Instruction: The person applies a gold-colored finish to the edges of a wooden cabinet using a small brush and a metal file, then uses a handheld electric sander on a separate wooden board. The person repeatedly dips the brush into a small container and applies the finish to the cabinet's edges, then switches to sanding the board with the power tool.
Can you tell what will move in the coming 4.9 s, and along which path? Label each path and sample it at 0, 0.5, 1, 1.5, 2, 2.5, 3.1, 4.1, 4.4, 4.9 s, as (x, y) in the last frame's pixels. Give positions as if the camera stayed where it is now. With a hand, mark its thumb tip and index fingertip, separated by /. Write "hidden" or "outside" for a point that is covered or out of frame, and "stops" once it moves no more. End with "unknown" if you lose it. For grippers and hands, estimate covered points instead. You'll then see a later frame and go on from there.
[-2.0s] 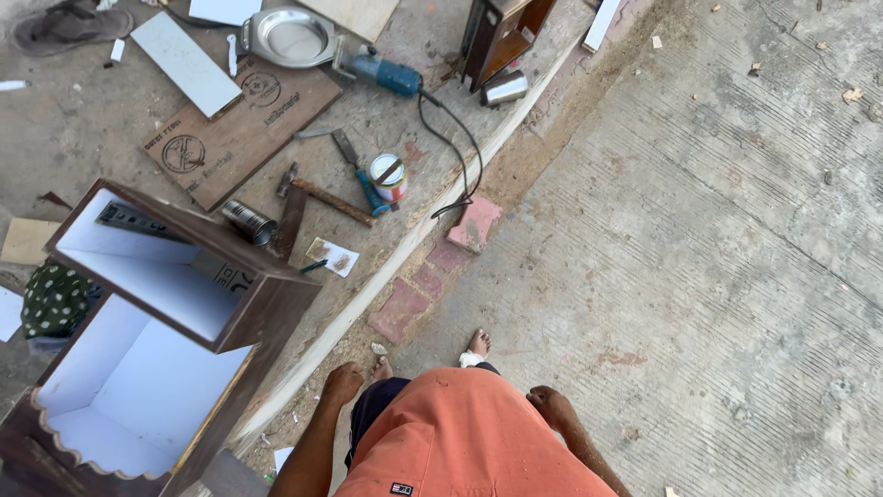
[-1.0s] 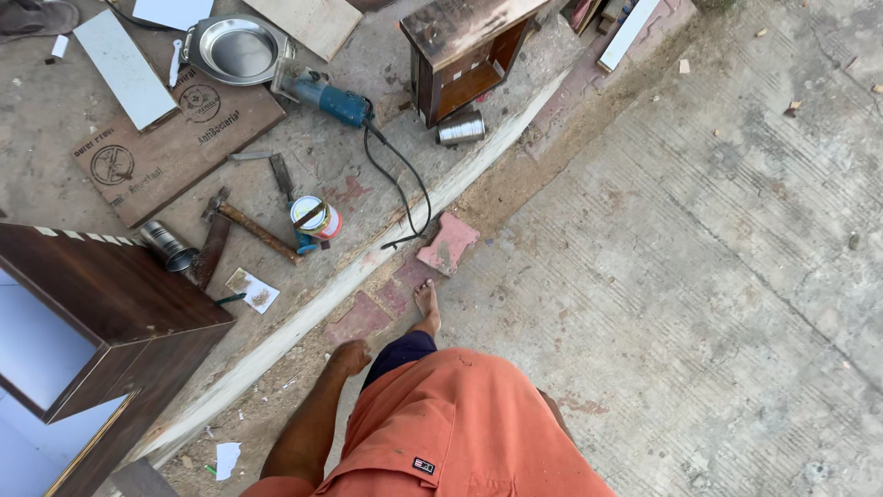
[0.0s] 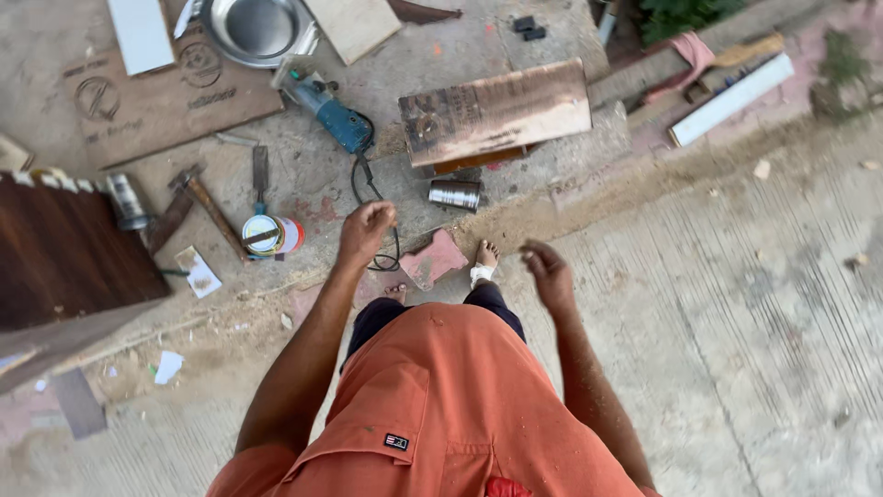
wooden drawer with a worn board front: (497, 116) (488, 127) (493, 119) (493, 116) (493, 114) (493, 115) (490, 117) (487, 120) (486, 122) (480, 124)
left hand: (392, 211)/(392, 208) (410, 179)/(395, 163) (413, 175)/(402, 159) (413, 173)/(402, 160) (416, 172)/(404, 164) (416, 171)/(405, 163) (406, 146)/(403, 148) (404, 159)/(391, 148) stops
right hand: (525, 250)/(523, 237) (570, 112)/(582, 84) (574, 110)/(589, 80) (575, 109)/(590, 79) (576, 108)/(591, 77) (577, 108)/(590, 79) (573, 111)/(585, 83) (572, 127)/(582, 95) (577, 124)/(583, 94) (573, 91)/(580, 70)

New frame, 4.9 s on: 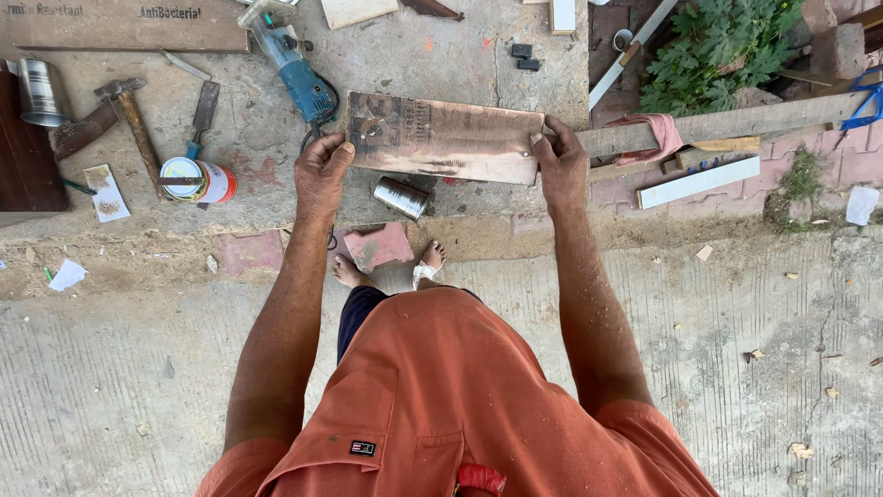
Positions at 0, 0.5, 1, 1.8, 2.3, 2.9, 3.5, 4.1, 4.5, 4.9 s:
blue corded handheld power trimmer: (292, 65) (292, 65) (292, 65) (297, 73) (249, 94) (185, 80) (174, 91) (179, 106) (274, 158) (262, 173)
left hand: (351, 147)/(347, 139) (360, 153)/(350, 137) (352, 141)/(355, 142) (326, 57)/(269, 57) (266, 110)/(266, 95) (211, 102)/(226, 83) (204, 111)/(198, 88) (220, 136)/(209, 103) (255, 201)/(252, 127) (236, 203)/(267, 136)
right hand: (537, 138)/(552, 119) (522, 175)/(555, 133) (432, 146)/(446, 95) (438, 163)/(461, 119) (439, 159)/(454, 119) (287, 186)/(305, 148) (289, 182)/(297, 153) (287, 212)/(306, 173) (414, 120)/(434, 94) (392, 128)/(416, 99)

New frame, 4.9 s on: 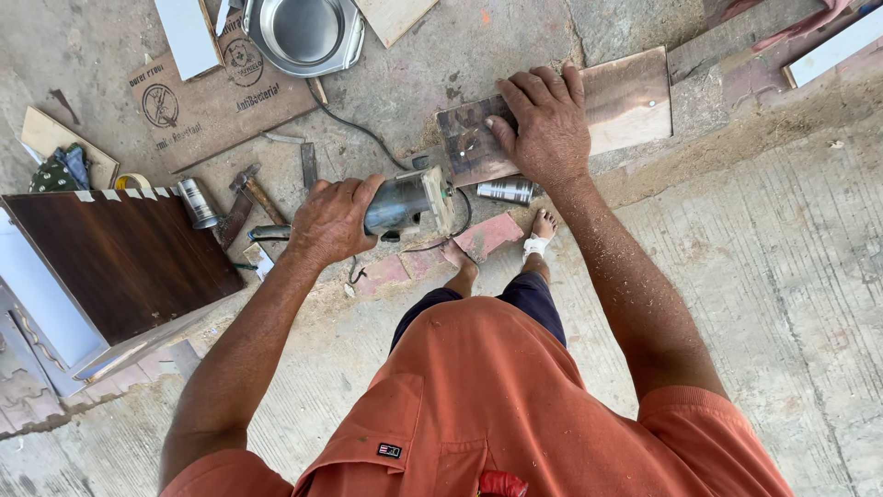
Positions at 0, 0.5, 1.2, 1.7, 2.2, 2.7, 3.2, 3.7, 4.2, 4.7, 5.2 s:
blue corded handheld power trimmer: (382, 210) (388, 206) (387, 196) (379, 175) (371, 148) (364, 128) (374, 232) (432, 304) (446, 294) (392, 225) (384, 210)
left hand: (368, 244)/(376, 175) (375, 242)/(383, 174) (376, 238)/(380, 162) (376, 223)/(375, 140) (366, 196)/(367, 114) (359, 174)/(350, 94) (397, 257)/(351, 215) (466, 314)/(410, 300) (466, 298)/(427, 271) (396, 236)/(393, 182) (387, 237)/(390, 174)
right hand: (489, 121)/(504, 81) (487, 122)/(501, 84) (487, 121)/(500, 85) (486, 125)/(501, 88) (486, 129)/(500, 88) (489, 129)/(504, 88) (512, 130)/(504, 82) (524, 174)/(452, 116) (511, 169)/(469, 87) (495, 129)/(493, 73) (488, 138)/(488, 80)

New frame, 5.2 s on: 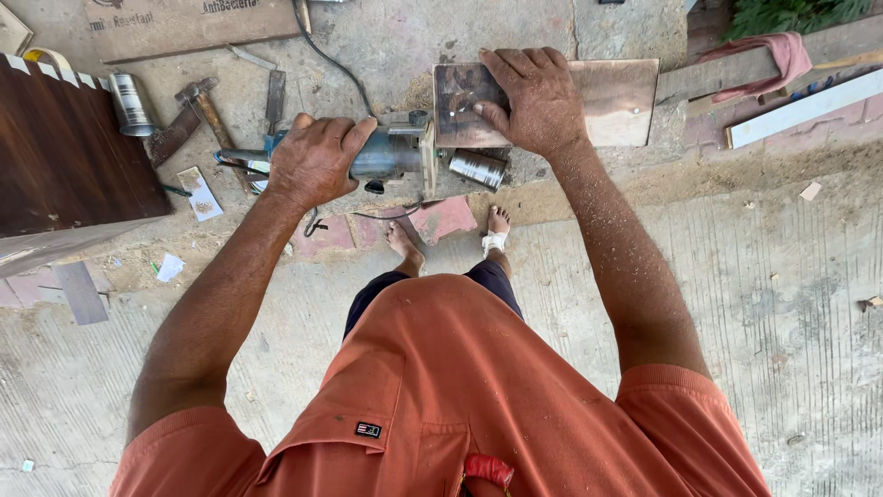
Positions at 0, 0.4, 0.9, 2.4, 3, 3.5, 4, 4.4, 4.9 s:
wooden drawer with a worn board front: (545, 104) (545, 104) (546, 105) (544, 104) (539, 80) (569, 30) (568, 12) outside (606, 29)
blue corded handheld power trimmer: (359, 153) (359, 152) (361, 153) (367, 155) (387, 239) (433, 255) (458, 261) (492, 257) (522, 229)
left hand: (351, 188)/(369, 122) (351, 188)/(371, 120) (353, 189)/(373, 121) (358, 189)/(374, 125) (396, 269)/(361, 230) (447, 284)/(409, 250) (486, 285)/(436, 251) (525, 276)/(470, 256) (556, 257)/(493, 225)
right hand: (476, 109)/(489, 51) (477, 108)/(489, 51) (478, 111)/(490, 53) (476, 112)/(490, 52) (511, 146)/(473, 56) outside outside (519, 63)/(508, 38) (547, 71)/(547, 48)

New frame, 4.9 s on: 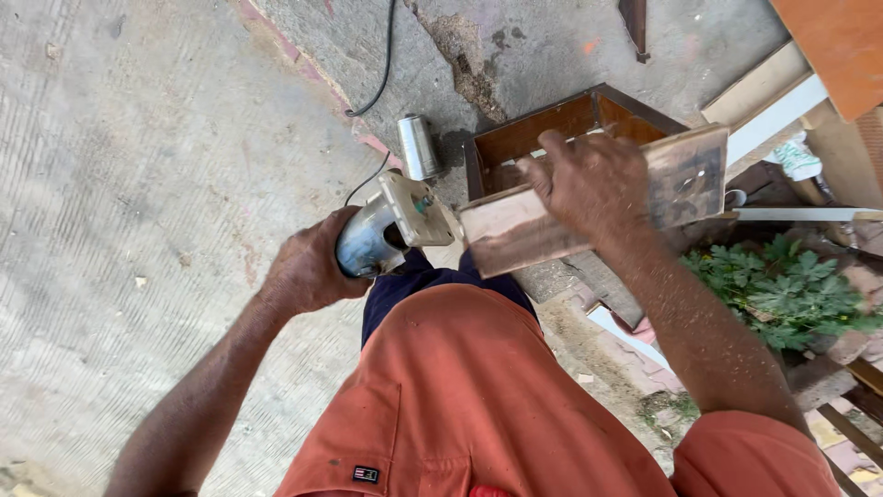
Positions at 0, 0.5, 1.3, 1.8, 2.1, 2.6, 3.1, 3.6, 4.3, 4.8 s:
wooden drawer with a worn board front: (590, 186) (597, 209) (594, 205) (595, 208) (596, 208) (595, 208) (595, 209) (593, 204) (592, 199) (591, 197)
blue corded handheld power trimmer: (375, 235) (378, 255) (378, 265) (379, 260) (382, 256) (381, 255) (382, 259) (379, 255) (382, 250) (377, 240)
left hand: (371, 281)/(360, 206) (363, 300)/(376, 217) (367, 300)/(379, 223) (369, 297)/(382, 223) (375, 294)/(384, 220) (376, 292)/(384, 217) (380, 294)/(384, 221) (374, 289)/(382, 217) (377, 290)/(383, 211) (373, 283)/(379, 199)
right hand: (527, 159)/(552, 142) (542, 189)/(556, 170) (535, 191)/(545, 174) (535, 194)/(548, 176) (538, 193)/(548, 178) (538, 191)/(550, 180) (539, 190)/(550, 181) (534, 177)/(546, 170) (535, 169)/(545, 164) (536, 166)/(544, 161)

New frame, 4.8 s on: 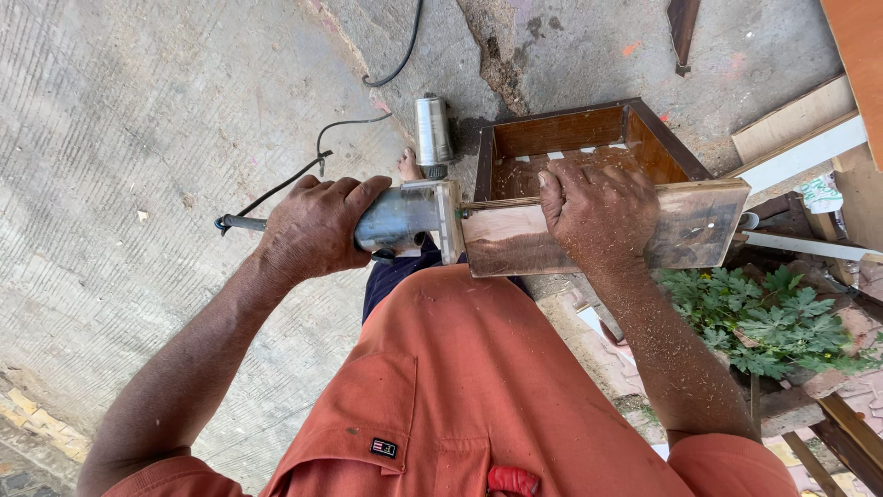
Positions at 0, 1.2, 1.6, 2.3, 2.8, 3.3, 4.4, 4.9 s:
wooden drawer with a worn board front: (599, 211) (605, 198) (607, 196) (606, 194) (605, 190) (610, 187) (641, 116) (630, 128)
blue corded handheld power trimmer: (378, 221) (394, 249) (401, 265) (400, 264) (399, 261) (408, 271) (388, 180) (384, 163)
left hand: (368, 262)/(385, 180) (389, 283)/(400, 212) (405, 299)/(406, 233) (403, 302)/(405, 231) (398, 299)/(403, 226) (404, 310)/(410, 239) (386, 202)/(401, 147) (376, 188)/(405, 129)
right hand: (549, 171)/(559, 166) (554, 145)/(565, 145) (556, 140)/(569, 142) (555, 136)/(570, 144) (554, 132)/(568, 134) (558, 126)/(574, 134) (596, 68)/(616, 57) (584, 74)/(617, 59)

